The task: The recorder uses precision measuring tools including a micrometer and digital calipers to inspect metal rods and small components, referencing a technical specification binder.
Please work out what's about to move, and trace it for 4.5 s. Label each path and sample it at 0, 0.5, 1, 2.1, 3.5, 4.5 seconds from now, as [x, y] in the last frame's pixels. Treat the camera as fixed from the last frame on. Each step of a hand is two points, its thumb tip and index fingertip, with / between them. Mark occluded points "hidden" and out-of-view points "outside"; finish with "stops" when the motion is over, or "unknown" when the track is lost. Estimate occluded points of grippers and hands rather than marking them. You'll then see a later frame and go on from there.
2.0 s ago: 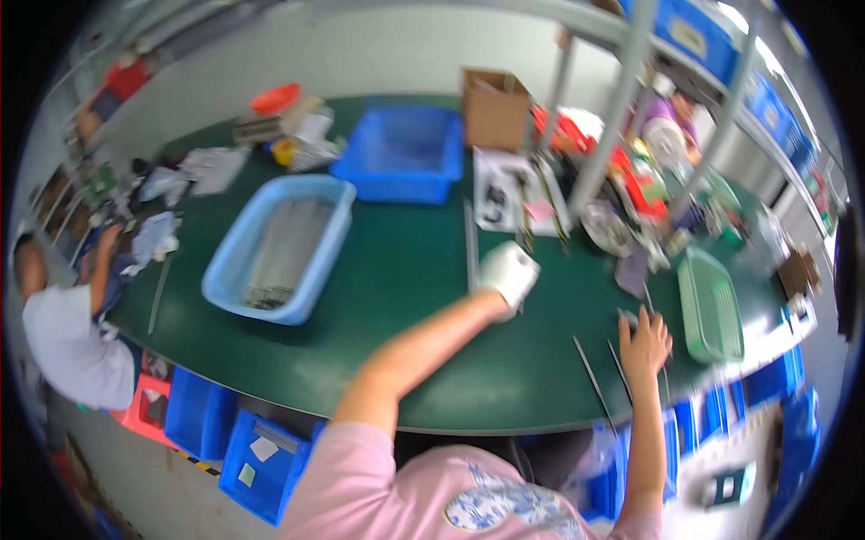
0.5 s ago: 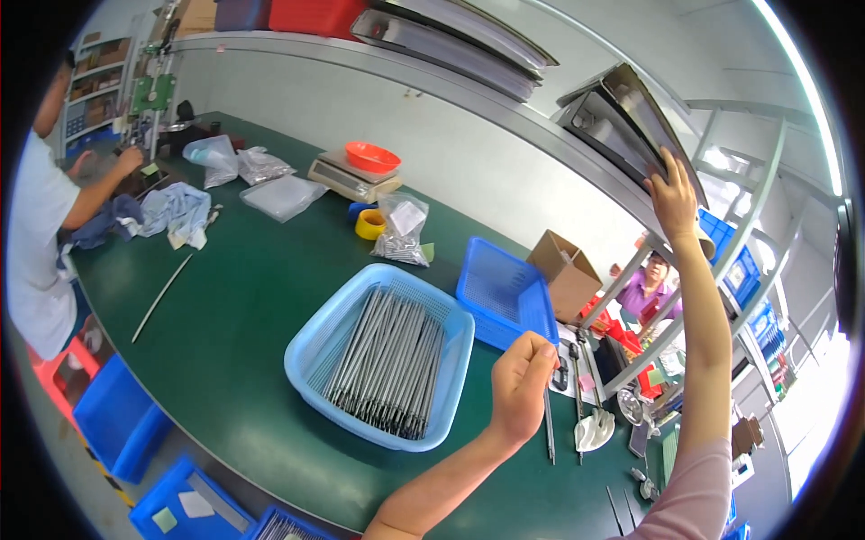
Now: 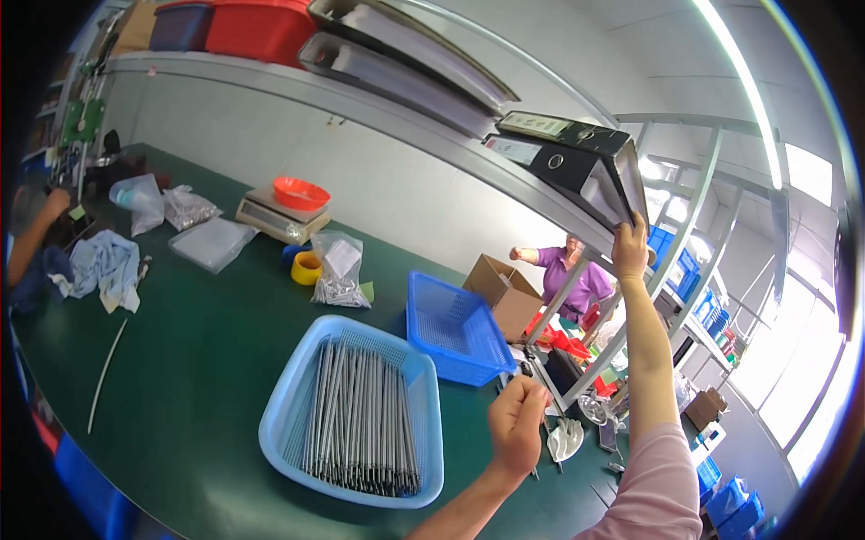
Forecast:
black lever-arch binder with drawings: [416, 50] [416, 50] [416, 50] [419, 60] [554, 342] [626, 477]
black lever-arch binder: [584, 157] [581, 159] [609, 181] [609, 181] [609, 181] hidden
left hand: [540, 387]/[545, 403] [528, 387]/[535, 403] [480, 381]/[489, 397] [452, 35]/[418, 53] outside/[608, 508] outside/[650, 524]
right hand: [617, 231]/[621, 228] [616, 229]/[621, 226] [510, 123]/[530, 83] [491, 233]/[497, 218] [646, 330]/[613, 335] [635, 490]/[622, 490]

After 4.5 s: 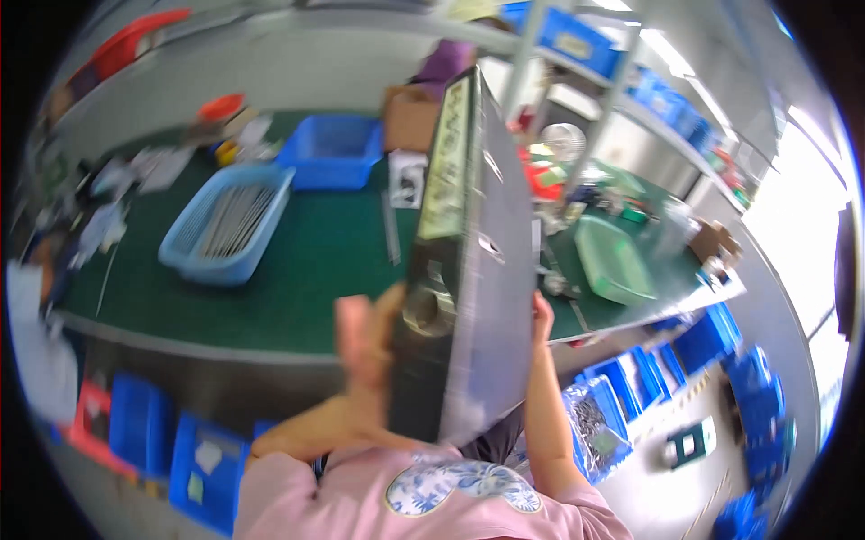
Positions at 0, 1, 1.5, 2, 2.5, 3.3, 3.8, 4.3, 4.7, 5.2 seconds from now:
black lever-arch binder with drawings: [466, 256] [372, 290] [329, 259] [312, 267] [307, 281] [320, 278] [310, 283] [312, 276] [308, 275] [305, 284]
left hand: [451, 420]/[416, 305] [309, 364]/[273, 321] [270, 306]/[268, 310] [242, 343]/[215, 329] [314, 347]/[288, 311] [346, 286]/[332, 261] [341, 299]/[333, 242] [355, 309]/[329, 266] [335, 318]/[325, 272] [355, 324]/[334, 307]
right hand: [535, 294]/[518, 293] [440, 267]/[437, 289] [471, 325]/[472, 324] [437, 316]/[443, 299] [291, 302]/[291, 286] [381, 347]/[376, 310] [441, 328]/[466, 299] [434, 328]/[467, 292] [440, 339]/[464, 298] [377, 330]/[369, 303]

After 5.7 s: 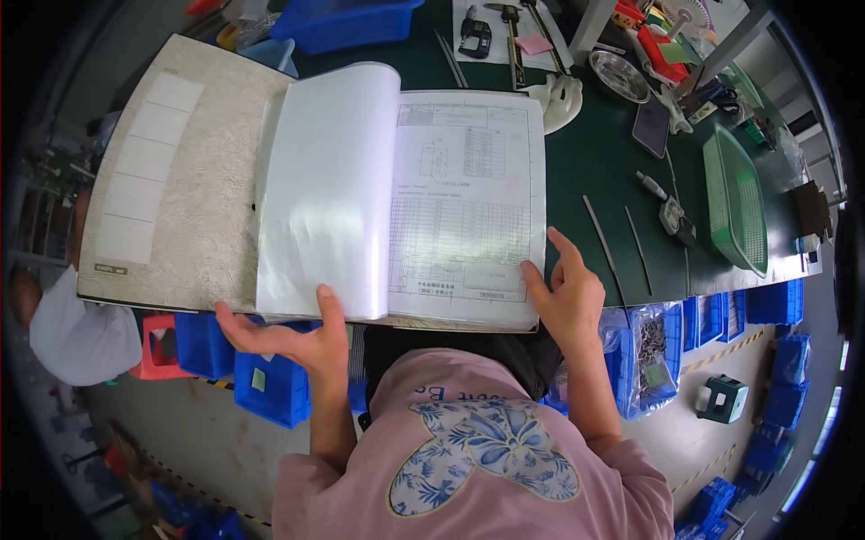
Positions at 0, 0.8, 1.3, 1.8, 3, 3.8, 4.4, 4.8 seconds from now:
digital caliper: [514, 46] [514, 46] [514, 46] [513, 35] [521, 201] [494, 243] [503, 284] [568, 273]
left hand: [302, 292]/[234, 290] [399, 270]/[393, 263] [376, 253]/[361, 247] [373, 244]/[361, 236] [362, 298]/[382, 298] [383, 277]/[421, 278] [453, 296]/[456, 276] [420, 311]/[447, 303]
right hand: [528, 269]/[552, 235] [424, 213]/[386, 230] [525, 71]/[532, 71] [515, 68]/[527, 56] [545, 234]/[587, 208] [519, 262]/[563, 223] [529, 297]/[584, 278] [576, 295]/[620, 283]

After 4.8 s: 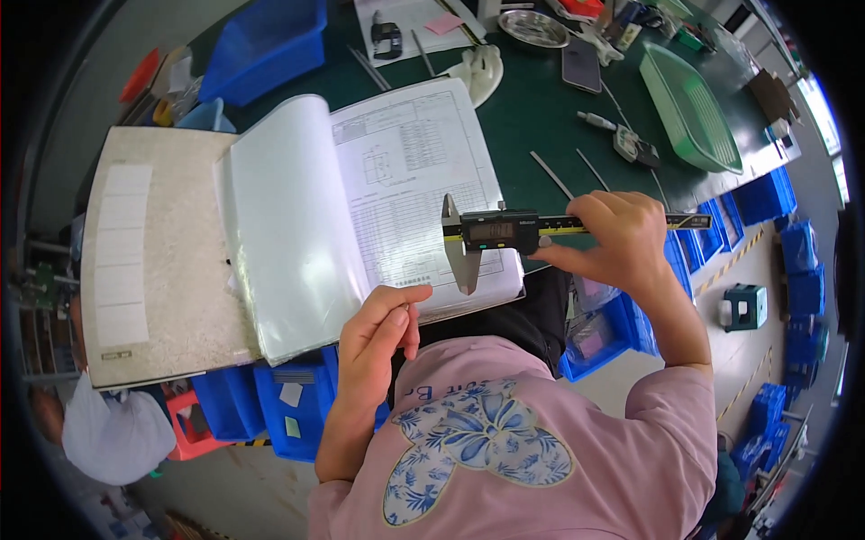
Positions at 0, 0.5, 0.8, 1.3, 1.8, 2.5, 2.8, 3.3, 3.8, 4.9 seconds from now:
digital caliper: [524, 229] [624, 175] [599, 188] [576, 195] [535, 229] [525, 230] [539, 230] [511, 213] [499, 207] [521, 247]
small metal bushing: hidden [358, 319] [318, 323] [327, 329] [327, 323] [330, 324] [327, 326] hidden hidden [417, 299]
left hand: [399, 311]/[423, 296] [353, 326]/[357, 309] [313, 334]/[315, 313] [320, 336]/[318, 315] [316, 327]/[319, 312] [319, 327]/[322, 313] [316, 329]/[320, 311] [386, 349]/[408, 337] [447, 322]/[462, 313] [407, 305]/[409, 290]
right hand: [546, 250]/[586, 224] [633, 212]/[658, 191] [610, 218]/[637, 200] [594, 222]/[621, 203] [555, 249]/[579, 229] [547, 251]/[570, 230] [558, 254]/[582, 237] [514, 276]/[535, 257] [506, 268]/[530, 251] [538, 273]/[576, 245]

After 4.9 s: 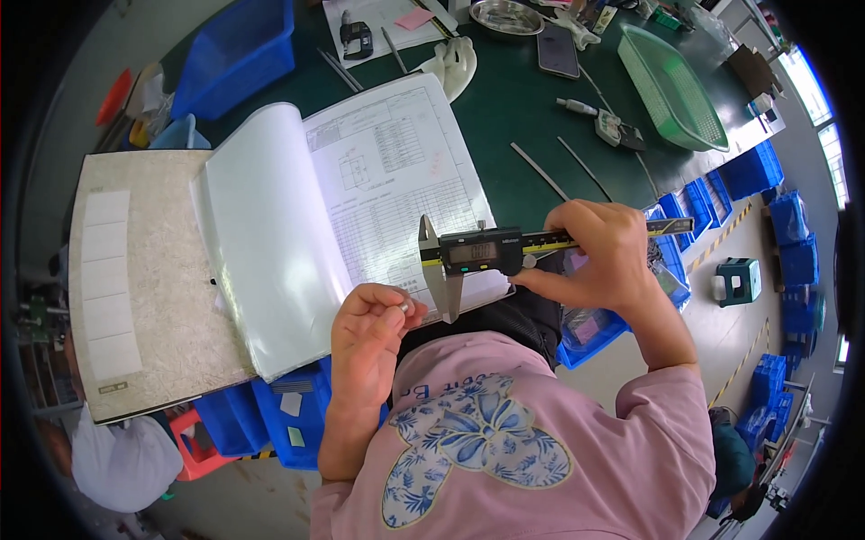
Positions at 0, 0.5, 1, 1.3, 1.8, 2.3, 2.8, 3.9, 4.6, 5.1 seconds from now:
digital caliper: [506, 248] [477, 252] [481, 256] [479, 257] [487, 254] [483, 255] [484, 254] stops
small metal bushing: [404, 306] [418, 306] [427, 322] [421, 317] [435, 306] [434, 307] [434, 306] [436, 308] [431, 308] [431, 294]
left hand: [394, 314]/[395, 298] [390, 310]/[401, 292] [397, 324]/[416, 306] [403, 332]/[413, 295] [437, 316]/[429, 296] [437, 316]/[428, 298] [439, 315]/[430, 295] [439, 315]/[432, 297] [436, 315]/[429, 296] [427, 307]/[429, 291]
right hand: [527, 270]/[564, 238] [504, 277]/[513, 242] [502, 277]/[527, 243] [504, 272]/[534, 244] [506, 271]/[532, 244] [509, 269]/[531, 242] [509, 268]/[530, 242] [508, 271]/[527, 243] [511, 273]/[522, 245] [515, 268]/[527, 236]

